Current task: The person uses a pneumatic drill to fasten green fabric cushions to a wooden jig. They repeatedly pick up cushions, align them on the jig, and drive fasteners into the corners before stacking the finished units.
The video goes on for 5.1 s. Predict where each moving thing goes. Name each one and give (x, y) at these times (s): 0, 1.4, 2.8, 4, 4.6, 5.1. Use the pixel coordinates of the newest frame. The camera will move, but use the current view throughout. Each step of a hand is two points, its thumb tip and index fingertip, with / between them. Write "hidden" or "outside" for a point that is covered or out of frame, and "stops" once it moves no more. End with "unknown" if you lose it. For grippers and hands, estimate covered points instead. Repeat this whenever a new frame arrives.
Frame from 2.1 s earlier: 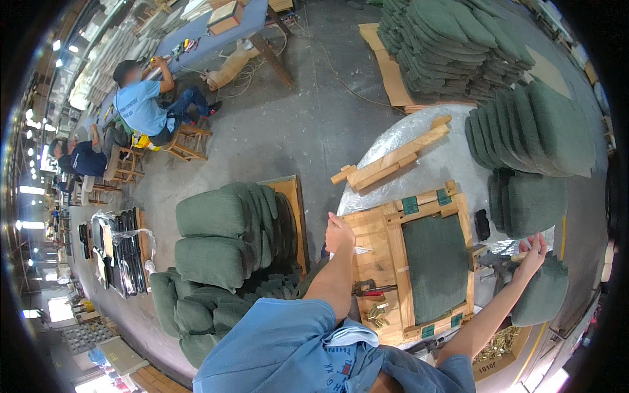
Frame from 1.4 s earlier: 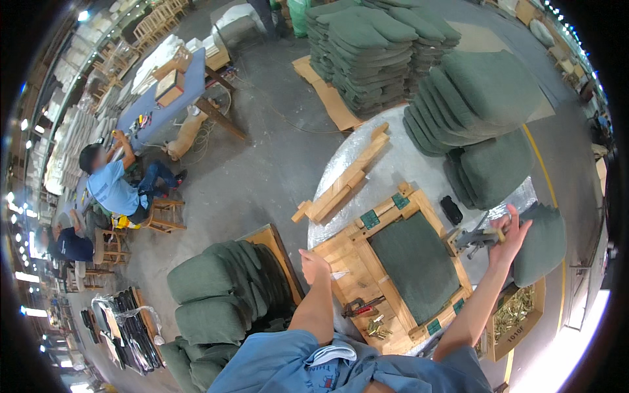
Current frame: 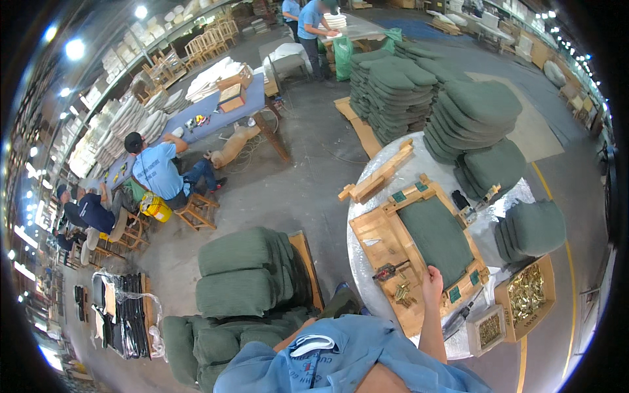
green fabric cushion: (436, 239) (436, 239) (437, 243) (432, 232) (469, 230) (401, 253)
left hand: (324, 322)/(318, 322) (335, 299)/(331, 303) (334, 301)/(328, 304) (331, 295)/(328, 299) (421, 272)/(416, 238) (384, 254)/(388, 240)
right hand: (424, 272)/(429, 267) (444, 277)/(426, 278) (413, 267)/(422, 261) (470, 261)/(454, 266) (457, 252)/(469, 253) (428, 297)/(442, 280)

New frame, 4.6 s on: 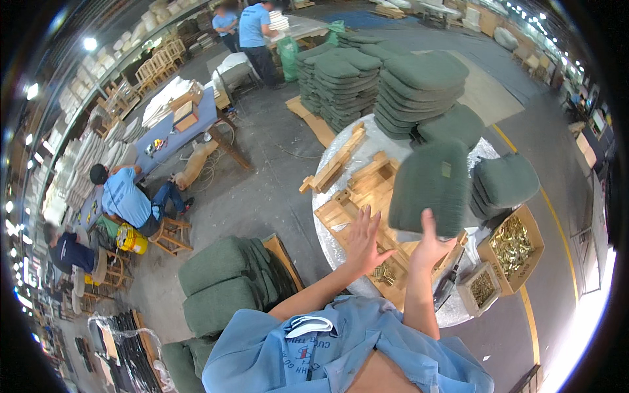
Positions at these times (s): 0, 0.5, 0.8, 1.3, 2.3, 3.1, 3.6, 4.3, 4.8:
green fabric cushion: (430, 191) (364, 227) (365, 227) (505, 151) (517, 174) stops
green fabric cushion: (454, 126) (454, 126) (454, 126) (454, 126) (454, 126) (463, 123) (486, 132) (336, 249) (408, 251)
left hand: (393, 244)/(379, 211) (350, 233)/(354, 220) (338, 216)/(347, 209) (391, 212)/(396, 207) (390, 224)/(385, 211) (397, 228)/(391, 216) (389, 184)/(413, 196) (314, 234)/(323, 227) (404, 256)/(404, 256)
right hand: (422, 214)/(435, 213) (402, 264)/(412, 244) (413, 276)/(407, 266) (514, 199)/(508, 186) (463, 155)/(464, 161) (487, 126)/(487, 130) (483, 178)/(484, 167) (397, 241)/(386, 241) (448, 285)/(439, 283)

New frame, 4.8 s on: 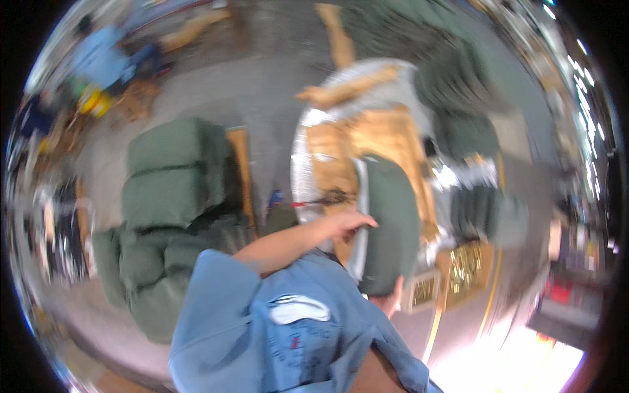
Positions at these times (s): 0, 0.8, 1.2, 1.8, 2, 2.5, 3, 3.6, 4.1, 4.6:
green fabric cushion: (385, 226) (397, 186) (417, 191) (399, 186) (402, 186) (396, 183) (388, 180) (397, 180) (399, 181) (397, 186)
left hand: (376, 226)/(374, 223) (390, 200)/(381, 191) (428, 241)/(435, 231) (420, 227)/(419, 219) (423, 226)/(421, 218) (419, 224)/(421, 217) (411, 225)/(423, 219) (376, 125)/(377, 109) (400, 126)/(400, 120) (395, 141)/(403, 132)
right hand: (402, 278)/(392, 268) (425, 228)/(416, 232) (416, 245)/(411, 250) (402, 242)/(393, 248) (402, 240)/(393, 248) (400, 246)/(390, 252) (403, 245)/(394, 249) (421, 201)/(428, 202) (422, 199)/(429, 201) (417, 202)/(426, 203)

